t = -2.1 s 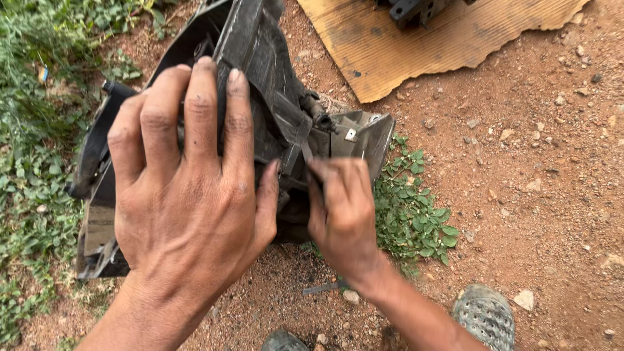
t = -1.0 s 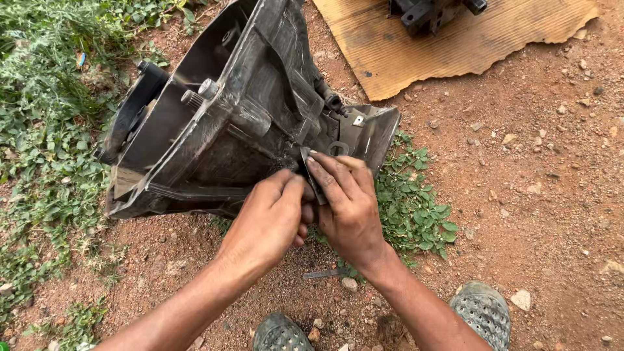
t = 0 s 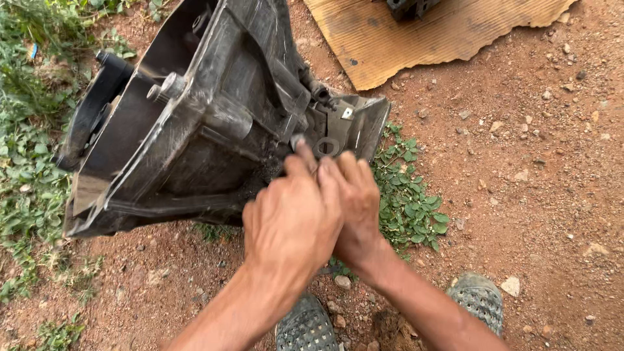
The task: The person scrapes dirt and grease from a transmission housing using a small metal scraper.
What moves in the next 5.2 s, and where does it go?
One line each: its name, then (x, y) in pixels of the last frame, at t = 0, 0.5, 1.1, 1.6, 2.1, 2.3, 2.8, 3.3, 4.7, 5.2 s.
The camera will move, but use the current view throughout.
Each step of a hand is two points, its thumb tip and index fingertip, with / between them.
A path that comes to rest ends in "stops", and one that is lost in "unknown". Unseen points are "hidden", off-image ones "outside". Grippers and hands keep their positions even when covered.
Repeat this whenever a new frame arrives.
small flat metal scraper: (298, 145) (304, 130) (318, 121) (340, 139) (334, 132) (331, 134) (360, 173) (332, 160) (325, 163) (306, 142)
left hand: (329, 161)/(304, 177) (334, 151)/(307, 164) (349, 126)/(342, 140) (341, 166)/(356, 149) (319, 153)/(354, 134) (319, 155)/(352, 139) (337, 177)/(349, 173) (327, 167)/(336, 164) (316, 163)/(335, 162) (310, 156)/(330, 154)
right hand: (313, 170)/(310, 142) (308, 171)/(313, 135) (329, 144)/(325, 113) (338, 149)/(336, 136) (320, 141)/(320, 132) (321, 133)/(316, 121) (355, 175)/(351, 189) (341, 169)/(338, 182) (326, 159)/(323, 169) (321, 155)/(311, 166)

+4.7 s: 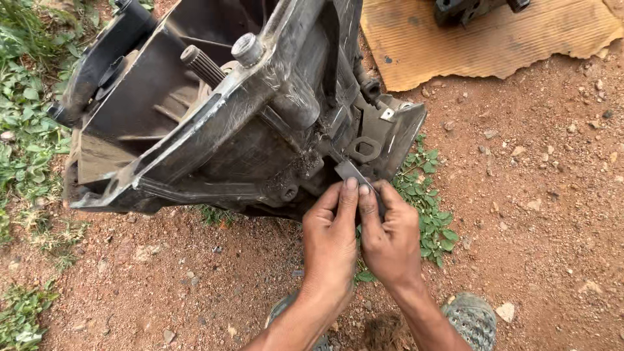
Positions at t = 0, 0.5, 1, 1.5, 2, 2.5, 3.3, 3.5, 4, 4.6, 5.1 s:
small flat metal scraper: (355, 178) (341, 154) (334, 153) (328, 148) (326, 158) (332, 145) (366, 107) (362, 110) (353, 117) (344, 123) (319, 179)
left hand: (346, 178)/(364, 178) (345, 172)/(364, 171) (335, 168)/(359, 169) (324, 166)/(356, 189) (325, 164)/(359, 178) (324, 168)/(356, 171) (361, 194)/(392, 197) (373, 209)/(397, 211) (349, 226)/(372, 229) (360, 215)/(382, 222) (338, 219)/(357, 201)
right hand: (359, 177)/(351, 185) (356, 172)/(341, 181) (351, 171)/(337, 181) (342, 161)/(332, 173) (343, 160)/(332, 176) (337, 166)/(339, 171) (383, 115)/(380, 113) (363, 107)/(382, 104) (331, 121)/(355, 123) (354, 144)/(360, 139) (326, 186)/(331, 185)

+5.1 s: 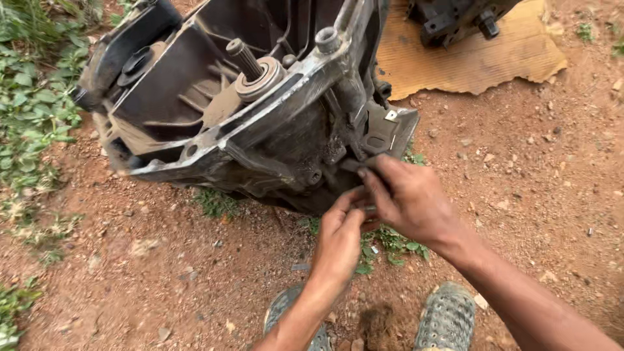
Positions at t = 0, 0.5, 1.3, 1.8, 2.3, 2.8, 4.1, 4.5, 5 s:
small flat metal scraper: (356, 167) (362, 124) (344, 178) (339, 181) (323, 189) (342, 180) (322, 188) (324, 196) (316, 209)
left hand: (366, 205)/(378, 191) (352, 200)/(368, 194) (335, 181)/(364, 174) (318, 190)/(346, 174) (307, 197)/(331, 187) (327, 217)/(347, 213) (309, 199)/(336, 198) (305, 193)/(330, 192) (305, 197)/(328, 196)
right hand: (363, 172)/(366, 172) (358, 148)/(364, 149) (338, 157)/(345, 175) (338, 182)/(335, 188) (315, 183)/(329, 208) (343, 184)/(345, 180) (307, 171)/(308, 200) (309, 168)/(319, 202) (296, 184)/(302, 217)

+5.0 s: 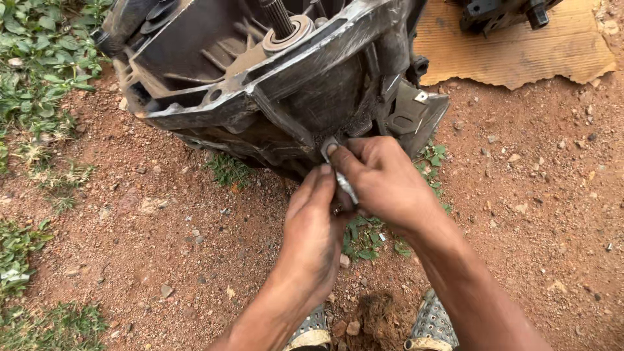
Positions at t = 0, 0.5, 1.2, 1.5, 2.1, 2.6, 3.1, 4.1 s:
small flat metal scraper: (340, 174) (331, 138) (360, 136) (344, 143) (360, 141) (356, 138) (334, 148) (355, 127)
left hand: (329, 161)/(353, 164) (317, 160)/(347, 163) (348, 162)/(376, 161) (340, 162)/(368, 160) (357, 164)/(383, 158) (353, 157)/(383, 162) (341, 168)/(367, 161) (356, 161)/(381, 154)
right hand: (323, 144)/(325, 181) (333, 141)/(333, 169) (366, 148)/(354, 164) (350, 153)/(342, 172) (366, 138)/(352, 161) (365, 138)/(356, 164) (343, 148)/(353, 172) (363, 132)/(365, 165)

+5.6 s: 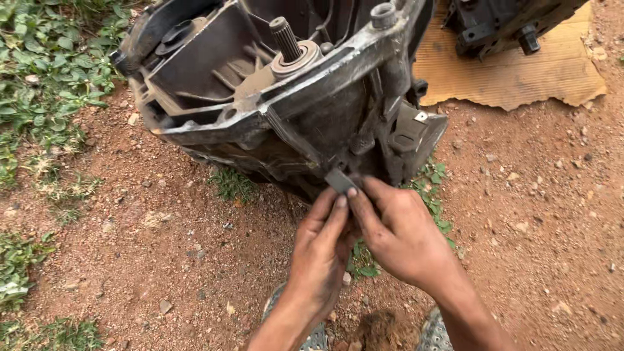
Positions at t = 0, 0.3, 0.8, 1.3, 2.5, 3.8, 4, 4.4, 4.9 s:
small flat metal scraper: (342, 183) (328, 187) (324, 173) (328, 172) (434, 139) (379, 124) (371, 146) (380, 143) (390, 141)
left hand: (340, 205)/(355, 188) (329, 198)/(342, 191) (327, 188)/(337, 186) (330, 192)/(336, 191) (371, 198)/(370, 186) (342, 221)/(346, 217) (338, 219)/(342, 211) (343, 211)/(346, 202) (342, 209)/(346, 200)
right hand: (354, 195)/(352, 199) (337, 194)/(338, 209) (337, 184)/(322, 199) (342, 184)/(325, 198) (423, 139)/(413, 135) (384, 132)/(383, 128) (386, 153)/(393, 137) (378, 160)/(371, 158) (384, 147)/(380, 148)

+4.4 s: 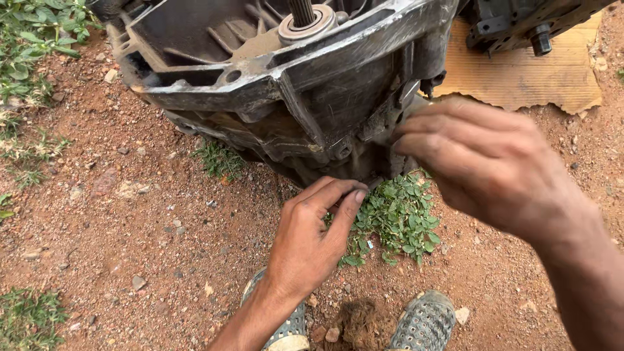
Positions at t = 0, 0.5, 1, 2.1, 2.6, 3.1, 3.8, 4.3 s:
small flat metal scraper: (411, 127) (418, 127) (425, 126) (450, 111) (407, 120) (404, 121) (413, 122) (402, 152)
left hand: (358, 196)/(360, 187) (358, 193)/(360, 185) (394, 169)/(400, 151) (400, 173)/(409, 166) (369, 186)/(378, 183) (367, 188)/(375, 185) (363, 183)/(371, 176) (378, 183)/(379, 165)
right hand: (409, 145)/(404, 141) (419, 131)/(415, 131) (416, 133)/(433, 120) (448, 122)/(464, 120) (395, 114)/(414, 107) (399, 127)/(416, 116) (396, 122)/(414, 106) (394, 157)/(409, 148)

